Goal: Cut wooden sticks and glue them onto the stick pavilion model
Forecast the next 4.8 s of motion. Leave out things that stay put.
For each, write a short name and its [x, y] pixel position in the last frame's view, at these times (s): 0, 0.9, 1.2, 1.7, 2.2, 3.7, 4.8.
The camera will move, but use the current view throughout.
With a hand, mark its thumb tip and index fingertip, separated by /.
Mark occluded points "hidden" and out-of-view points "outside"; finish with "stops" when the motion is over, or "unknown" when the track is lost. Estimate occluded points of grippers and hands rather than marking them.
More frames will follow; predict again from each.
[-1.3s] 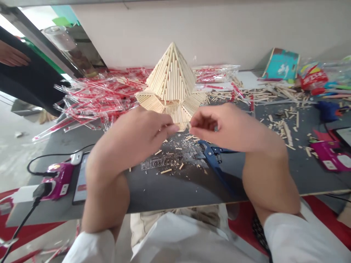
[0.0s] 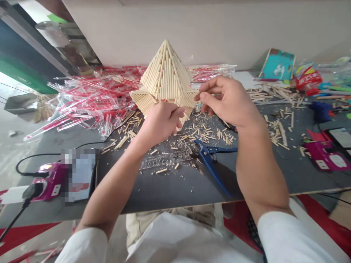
blue-handled cutters: [210, 158] [210, 158] [210, 158] [210, 158] [210, 158] [211, 159] [185, 161]
short wooden stick piece: [180, 107] [181, 105] [181, 102] [181, 106] [181, 106] hidden [174, 146]
left hand: [183, 112]/[183, 123] [183, 111]/[181, 117] [185, 100]/[187, 110] [182, 98]/[185, 110] [183, 98]/[182, 109] [173, 144]/[166, 155] [175, 148]/[171, 155]
right hand: [196, 97]/[199, 94] [179, 89]/[186, 81] [178, 90]/[185, 84] [178, 89]/[184, 88] [178, 91]/[185, 89] [205, 174]/[218, 146] [187, 173]/[187, 166]

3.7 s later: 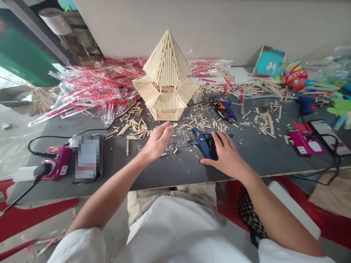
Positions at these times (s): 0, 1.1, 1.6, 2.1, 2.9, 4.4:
blue-handled cutters: [206, 144] [184, 143] [183, 144] [183, 144] [183, 144] [187, 144]
left hand: [173, 125]/[166, 136] [174, 132]/[170, 138] [175, 132]/[171, 138] [176, 133]/[172, 138] [174, 132]/[171, 132] [178, 135]/[176, 140]
right hand: [201, 157]/[214, 133] [185, 152]/[185, 148] [185, 156]/[185, 145] [184, 156]/[185, 145] [185, 157]/[182, 151] [189, 153]/[188, 156]

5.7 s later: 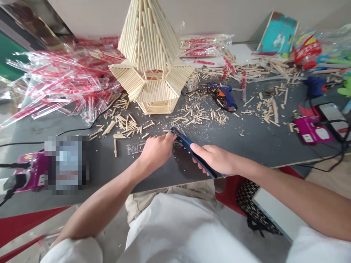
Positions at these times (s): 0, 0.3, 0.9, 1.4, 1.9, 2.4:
wooden stick pavilion model: [151, 62] [151, 62] [151, 62] [151, 62] [151, 59] [147, 46]
blue-handled cutters: [191, 148] [188, 147] [190, 144] [208, 132] stops
left hand: [171, 139]/[169, 141] [170, 140]/[168, 143] [164, 137]/[159, 142] [157, 121]/[156, 114] [157, 111]/[154, 105] [151, 103]/[150, 101]
right hand: [190, 142]/[197, 163] [189, 145]/[198, 164] [195, 149]/[208, 161] [207, 141]/[223, 129] [208, 141]/[223, 126] [208, 141]/[223, 125]

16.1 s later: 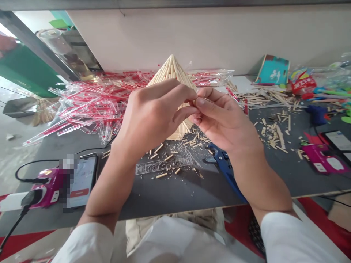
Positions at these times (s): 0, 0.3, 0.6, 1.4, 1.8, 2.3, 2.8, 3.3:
blue glue gun with orange trigger: hidden hidden hidden [231, 112] [255, 64] [232, 73] [226, 76] [222, 77]
left hand: [197, 105]/[193, 102] [193, 105]/[192, 104] [178, 113]/[190, 99] [150, 104]/[148, 102] [146, 102]/[143, 99] [149, 103]/[144, 101] stops
right hand: [194, 99]/[200, 101] [194, 99]/[197, 102] [200, 103]/[199, 104] [223, 119]/[231, 120] [230, 96]/[252, 74] [226, 92]/[232, 79] [219, 95]/[226, 86] [217, 96]/[224, 87]

